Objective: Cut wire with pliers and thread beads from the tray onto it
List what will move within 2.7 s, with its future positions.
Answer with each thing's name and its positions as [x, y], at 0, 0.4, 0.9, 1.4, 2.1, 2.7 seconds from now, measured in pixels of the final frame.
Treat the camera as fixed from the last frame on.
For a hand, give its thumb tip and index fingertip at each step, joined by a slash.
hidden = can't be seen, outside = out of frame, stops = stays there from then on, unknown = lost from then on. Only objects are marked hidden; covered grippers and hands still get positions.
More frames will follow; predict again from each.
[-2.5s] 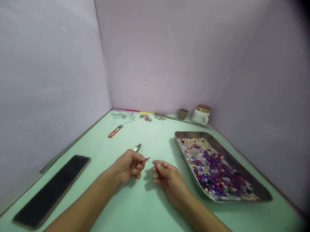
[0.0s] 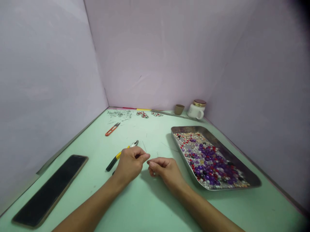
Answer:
thin wire with red bead: [148, 162] [147, 171] hidden hidden [150, 164] [150, 169]
left hand: [147, 154]/[145, 162] [148, 161]/[145, 168] [145, 165]/[153, 165] [143, 159]/[145, 162] [146, 161]/[146, 165] [151, 160]/[154, 161]
right hand: [150, 162]/[149, 171] [149, 176]/[147, 182] [147, 175]/[148, 181] [149, 167]/[150, 173] [151, 165]/[151, 169] [151, 174]/[150, 178]

